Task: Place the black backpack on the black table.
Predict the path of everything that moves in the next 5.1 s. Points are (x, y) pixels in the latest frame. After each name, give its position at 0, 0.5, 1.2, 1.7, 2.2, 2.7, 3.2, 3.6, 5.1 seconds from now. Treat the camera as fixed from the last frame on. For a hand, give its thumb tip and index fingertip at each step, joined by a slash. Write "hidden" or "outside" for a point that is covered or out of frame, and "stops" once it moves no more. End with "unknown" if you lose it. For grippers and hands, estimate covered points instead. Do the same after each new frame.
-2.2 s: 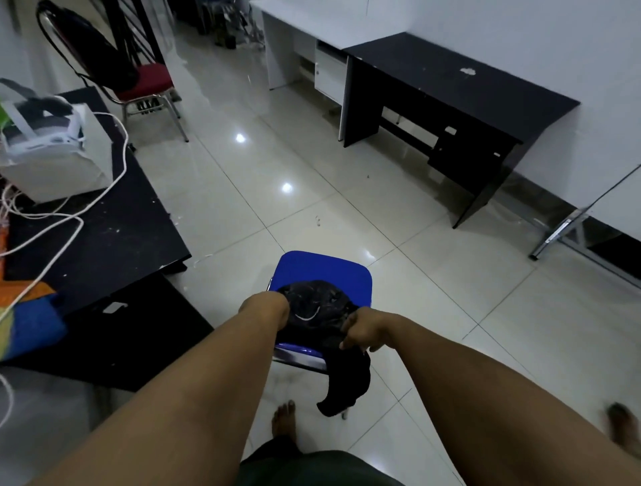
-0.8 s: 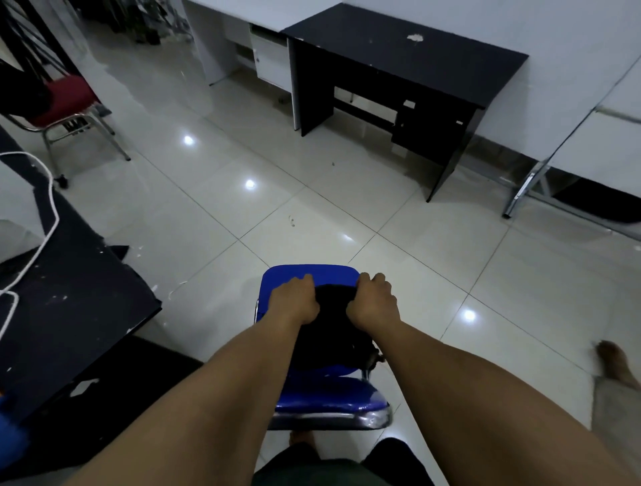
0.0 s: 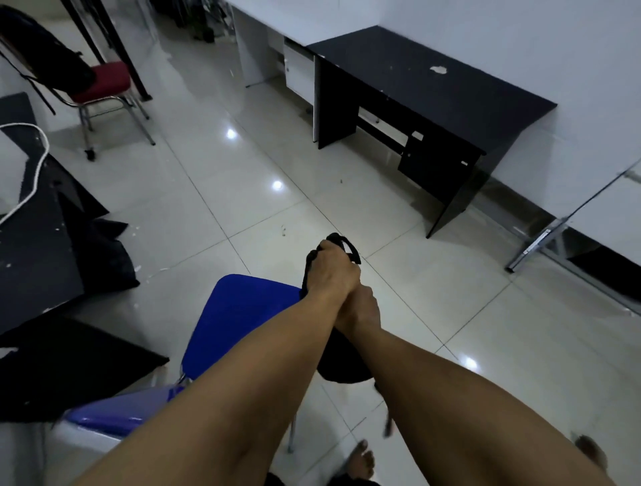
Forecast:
black camo Nike backpack: (340, 346) (397, 266) (445, 167) (473, 96) (493, 65) (527, 54) (547, 58) (550, 63) (537, 84)
left hand: (347, 266)/(328, 252) (369, 208)/(362, 186) (442, 104)/(443, 104) (472, 24)/(475, 19) outside outside outside outside outside
right hand: (334, 297)/(337, 298) (436, 234)/(422, 227) (489, 126)/(491, 116) (521, 33)/(517, 33) outside outside outside outside (605, 0)/outside

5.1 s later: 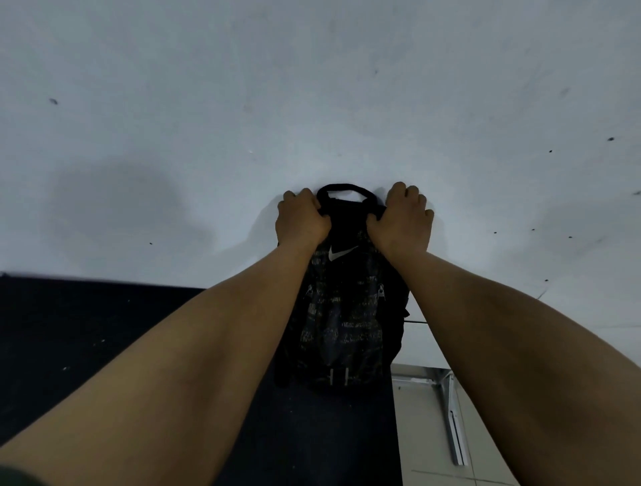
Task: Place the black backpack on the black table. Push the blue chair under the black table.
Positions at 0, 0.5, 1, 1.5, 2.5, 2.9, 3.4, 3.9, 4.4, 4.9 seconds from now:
black camo Nike backpack: (344, 298) (341, 295) (323, 293) stops
left hand: (325, 216)/(317, 207) (341, 242)/(327, 223) (325, 405)/(305, 394) outside outside outside unknown
right hand: (375, 213)/(393, 201) (369, 244)/(376, 241) (344, 405)/(357, 399) outside outside outside unknown

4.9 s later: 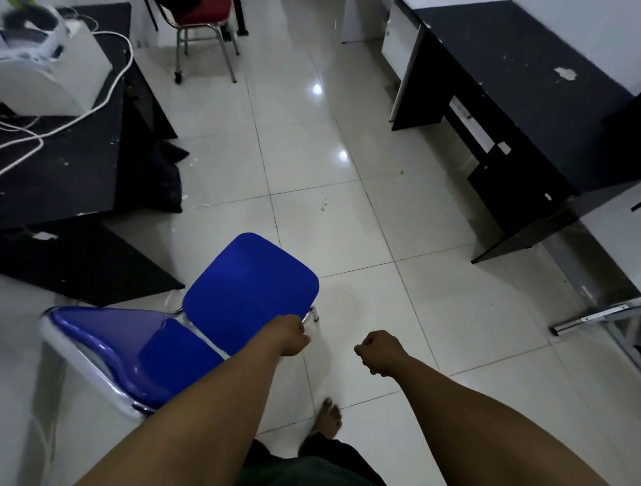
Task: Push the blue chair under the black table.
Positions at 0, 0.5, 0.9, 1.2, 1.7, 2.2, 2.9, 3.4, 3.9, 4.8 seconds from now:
blue chair with chrome frame: (220, 316) (220, 316) (220, 316) (220, 316) (220, 316) (259, 310) (261, 310) (264, 309) (281, 279) (297, 265)
left hand: (307, 335)/(298, 335) (220, 339)/(217, 334) (154, 358)/(159, 345) (152, 367)/(159, 361) (87, 395)/(104, 371) (74, 358)/(108, 334) (87, 341)/(120, 328) (98, 335)/(130, 319) (133, 288)/(154, 280) (178, 257)/(194, 252)
right hand: (359, 349)/(364, 357) (269, 354)/(273, 363) (191, 366)/(196, 374) (167, 376)/(185, 376) (151, 362)/(149, 369) (70, 340)/(113, 360) (106, 375)/(123, 358) (120, 363)/(140, 332) (157, 317)/(162, 306) (201, 276)/(208, 275)

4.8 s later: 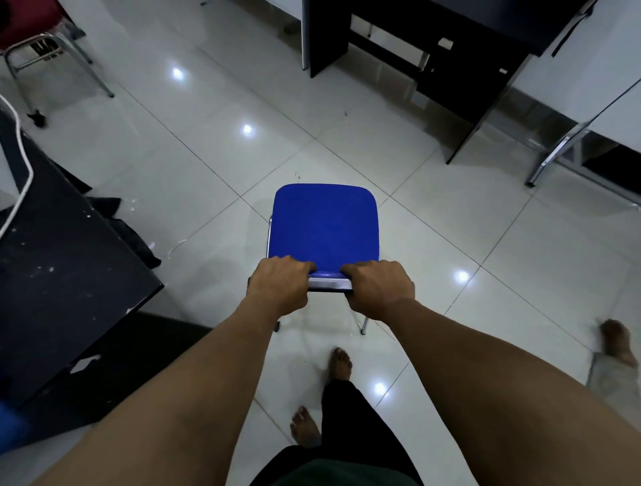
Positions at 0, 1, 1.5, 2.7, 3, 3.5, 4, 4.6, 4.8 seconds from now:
blue chair with chrome frame: (324, 243) (323, 207) (327, 179) (332, 126) (329, 117) (322, 107) (321, 99) (329, 84) (329, 78)
left hand: (306, 281)/(312, 268) (308, 225)/(312, 214) (317, 185)/(318, 176) (321, 110)/(325, 108) (317, 97)/(322, 95) (293, 81)/(303, 75) (302, 74)/(311, 68) (310, 52)/(319, 49) (312, 45)/(320, 42)
right hand: (346, 284)/(348, 279) (339, 227)/(341, 221) (343, 186)/(346, 182) (346, 111)/(349, 110) (341, 101)/(343, 100) (323, 83)/(322, 82) (332, 73)/(331, 75) (333, 52)/(338, 53) (333, 46)/(339, 46)

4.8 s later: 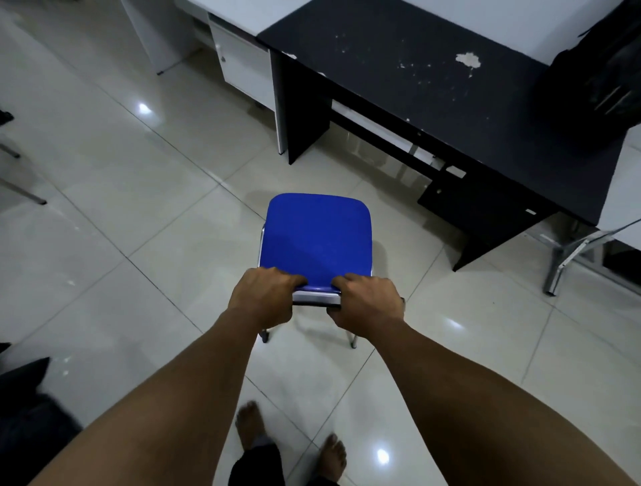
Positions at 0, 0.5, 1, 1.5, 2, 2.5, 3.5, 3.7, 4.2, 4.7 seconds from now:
blue chair with chrome frame: (317, 256) (306, 217) (304, 181) (311, 148) (327, 113) (325, 101) (350, 98) (350, 97) (350, 96) (362, 102)
left hand: (293, 295)/(305, 281) (287, 248)/(298, 236) (282, 201)/(287, 195) (278, 156)/(288, 152) (300, 116)/(311, 113) (299, 95)/(309, 95) (330, 79)/(339, 75) (329, 78)/(339, 74) (330, 77)/(340, 72) (347, 80)/(355, 76)
right hand: (327, 302)/(335, 290) (314, 253)/(324, 243) (303, 206)/(317, 201) (298, 164)/(312, 164) (322, 122)/(330, 123) (315, 101)/(325, 103) (343, 82)/(353, 84) (343, 81)/(353, 81) (347, 80)/(354, 82) (362, 84)/(370, 81)

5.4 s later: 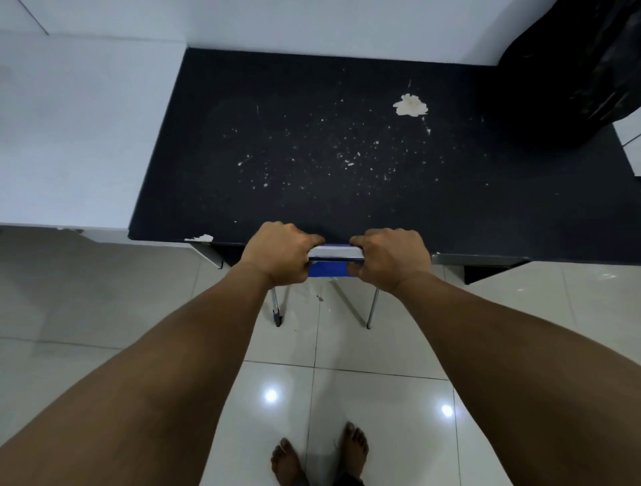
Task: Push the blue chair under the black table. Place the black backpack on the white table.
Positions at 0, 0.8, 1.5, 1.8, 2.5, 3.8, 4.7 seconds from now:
blue chair with chrome frame: (332, 263) (320, 264) (318, 255) (319, 247) stops
left hand: (317, 261)/(325, 242) (290, 274)/(303, 259) (285, 295)/(272, 250) (291, 354)/(282, 337) outside outside outside
right hand: (346, 261)/(349, 243) (331, 276)/(331, 258) (349, 288)/(346, 267) (325, 347)/(330, 336) outside outside outside

